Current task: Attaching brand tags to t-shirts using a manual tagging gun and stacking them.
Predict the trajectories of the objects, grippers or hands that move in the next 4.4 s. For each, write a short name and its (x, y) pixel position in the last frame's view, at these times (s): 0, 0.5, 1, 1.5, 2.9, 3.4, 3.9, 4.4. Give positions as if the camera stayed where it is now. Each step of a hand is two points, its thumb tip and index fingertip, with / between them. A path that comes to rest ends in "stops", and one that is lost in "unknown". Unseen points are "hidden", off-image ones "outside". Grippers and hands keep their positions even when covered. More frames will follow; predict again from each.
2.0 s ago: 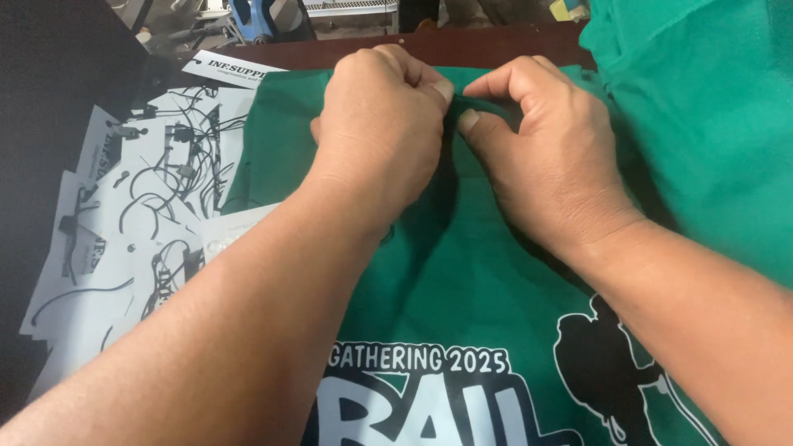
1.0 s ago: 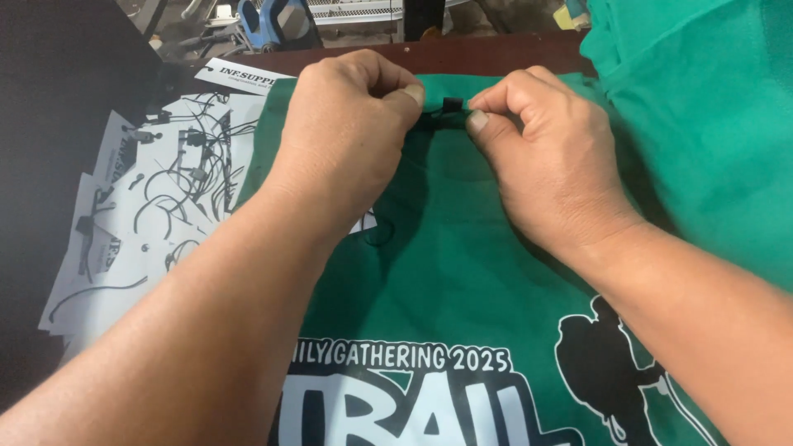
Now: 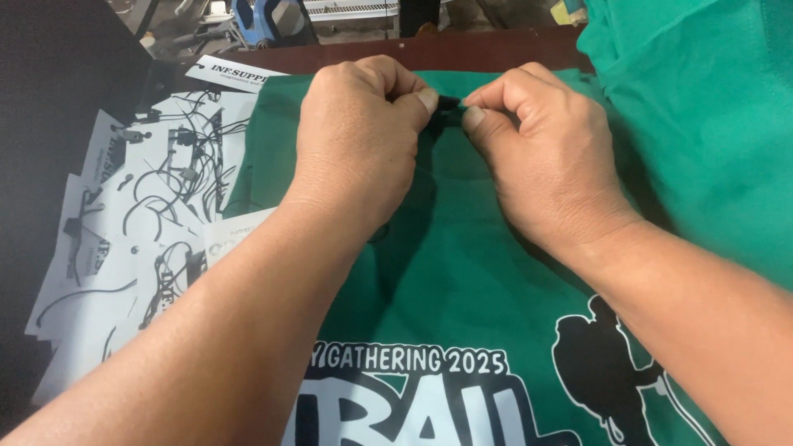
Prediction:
green printed t-shirt: (446, 316) (446, 314) (448, 313) (447, 314) (428, 335) stops
white brand tag with black string: (235, 232) (250, 234) (258, 231) (258, 231) hidden (371, 172) stops
left hand: (427, 99)/(416, 122) (432, 100)/(427, 117) (438, 101)/(431, 118) (434, 101)/(426, 122) (386, 100)/(363, 58) (563, 321)/(572, 186) (661, 395)/(655, 276) outside/(681, 410)
right hand: (474, 113)/(469, 117) (476, 107)/(477, 124) (469, 107)/(473, 122) (465, 97)/(469, 114) (610, 87)/(615, 101) (682, 177)/(672, 197) (722, 324)/(703, 344) (741, 344)/(696, 349)

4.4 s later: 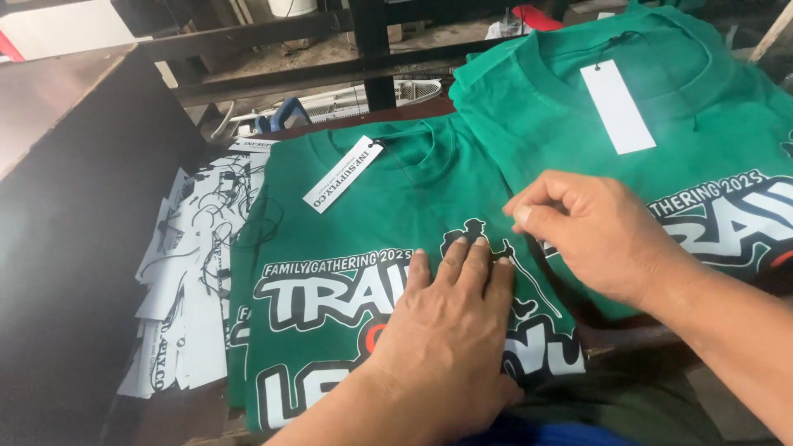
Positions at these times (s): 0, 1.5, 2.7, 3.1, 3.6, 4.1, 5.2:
green printed t-shirt: (390, 254) (406, 254) (394, 246) (393, 245) (400, 241) (400, 245) (697, 144)
left hand: (516, 392)/(505, 256) (380, 244)/(384, 250) (340, 233)/(351, 223) (449, 298)/(449, 258) (457, 339)/(469, 274) (455, 322)/(455, 271) outside
right hand: (522, 211)/(513, 226) (556, 160)/(550, 167) (440, 172)/(417, 144) (423, 146)/(471, 131) (412, 150)/(446, 154) (437, 168)/(446, 133) (765, 37)/(730, 22)

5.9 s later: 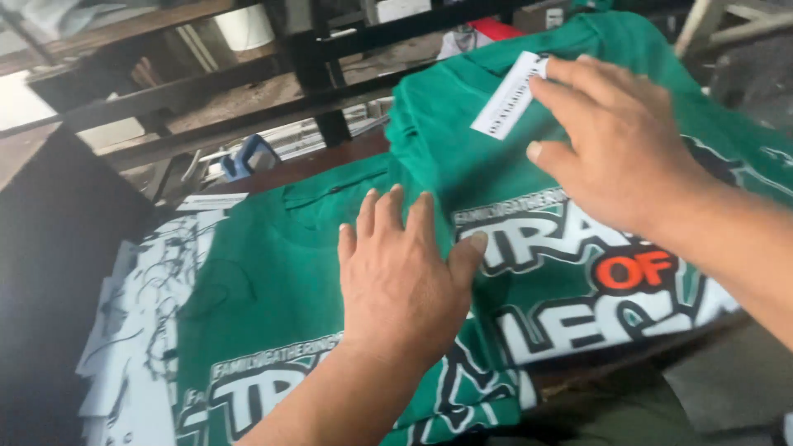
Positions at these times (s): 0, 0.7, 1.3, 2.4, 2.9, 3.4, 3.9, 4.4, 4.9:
green printed t-shirt: (576, 204) (464, 140) stops
left hand: (480, 239)/(426, 197) (303, 238)/(273, 203) (330, 255)/(303, 213) (322, 259)/(303, 217) (299, 262)/(287, 232) (222, 245)/(214, 220) (199, 245)/(199, 229) (200, 259)/(180, 260) (155, 268)/(162, 252)
right hand: (539, 143)/(537, 78) (360, 221)/(355, 175) (365, 246)/(356, 184) (371, 279)/(355, 202) (363, 254)/(358, 198) stops

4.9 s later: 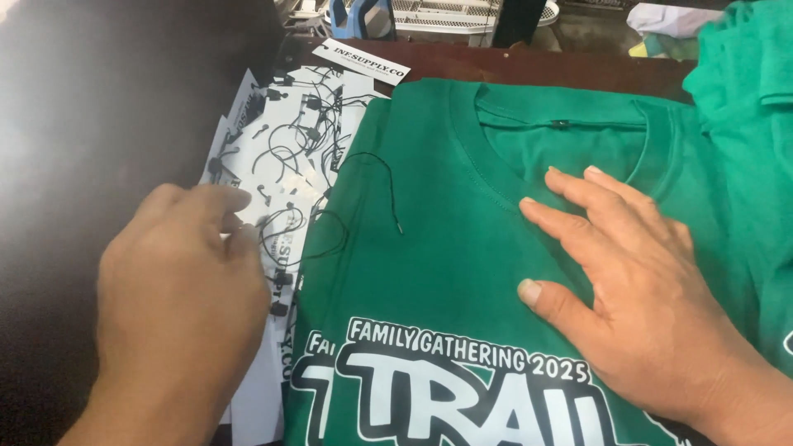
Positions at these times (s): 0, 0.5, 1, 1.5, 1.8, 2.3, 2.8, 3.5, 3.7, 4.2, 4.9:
white brand tag with black string: (280, 242) (287, 233) (253, 217) hidden hidden hidden hidden (400, 163) (401, 178) (406, 215) (397, 231)
left hand: (236, 229)/(244, 204) (269, 200)/(260, 195) (266, 161)/(251, 162) (213, 77)/(213, 75) (424, 163)/(426, 176) (416, 168)/(425, 162) (537, 183)/(536, 181) (413, 165)/(410, 167) (439, 191)/(413, 188) (566, 180)/(552, 191) (565, 176)/(554, 177)
right hand: (530, 287)/(530, 211) (529, 286)/(528, 211) (530, 287)/(529, 212) (535, 286)/(531, 213) (496, 265)/(472, 183) (544, 222)/(531, 248) (530, 278)/(501, 231) (595, 195)/(597, 223) (602, 178)/(606, 204) (567, 173)/(576, 187) (578, 172)/(574, 180)

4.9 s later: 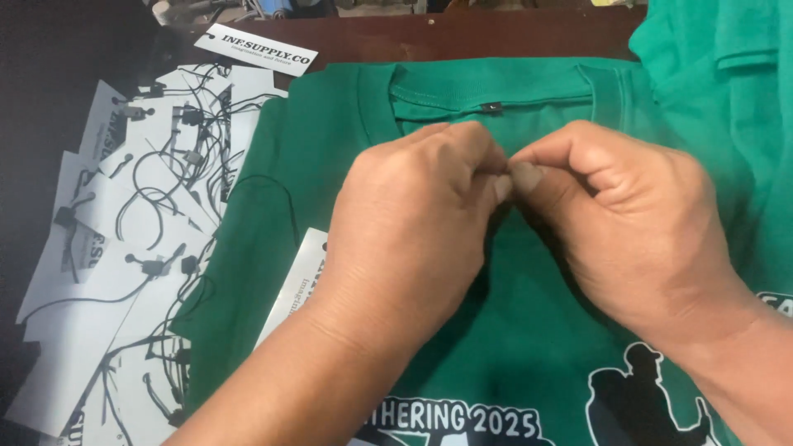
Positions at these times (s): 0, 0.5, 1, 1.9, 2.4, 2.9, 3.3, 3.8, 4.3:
green printed t-shirt: (502, 353) (502, 353) (490, 359) (487, 352) stops
white brand tag with black string: (295, 285) (313, 239) (303, 257) (314, 224) (315, 232) (315, 233) (314, 233) (315, 230) (319, 228)
left hand: (495, 185)/(482, 189) (468, 115)/(454, 129) (452, 119)/(438, 138) (464, 116)/(454, 124) (466, 109)/(457, 121) (467, 110)/(456, 123) (486, 112)/(472, 129) (478, 104)/(470, 129) (477, 113)/(463, 122)
right hand: (515, 172)/(512, 181) (522, 153)/(516, 126) (508, 122)/(501, 101) (522, 89)/(524, 97) (518, 88)/(520, 97) (508, 97)/(516, 98) (513, 96)/(519, 92) (505, 104)/(515, 97) (504, 100)/(509, 102)

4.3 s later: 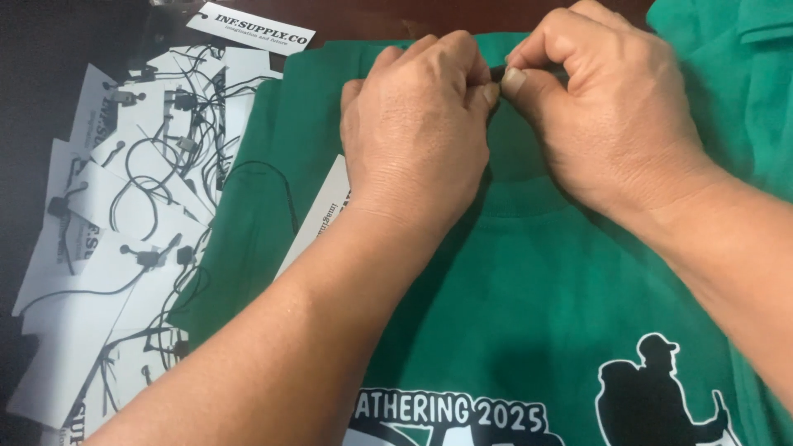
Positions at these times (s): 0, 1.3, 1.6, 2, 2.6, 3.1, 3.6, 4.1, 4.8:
white brand tag with black string: (318, 214) (317, 195) (321, 189) hidden hidden hidden hidden hidden (320, 190)
left hand: (483, 89)/(468, 100) (482, 63)/(475, 79) (485, 75)/(469, 104) (501, 77)/(489, 92) (497, 73)/(475, 106) (477, 69)/(463, 99) (499, 73)/(479, 105) (483, 77)/(472, 102) (489, 92)/(469, 113)
right hand: (513, 74)/(517, 77) (504, 63)/(512, 68) (495, 77)/(501, 75) (499, 70)/(507, 71) (508, 56)/(513, 64) (503, 64)/(510, 66) (490, 66)/(505, 64) (497, 68)/(504, 68) (516, 65)/(520, 79)

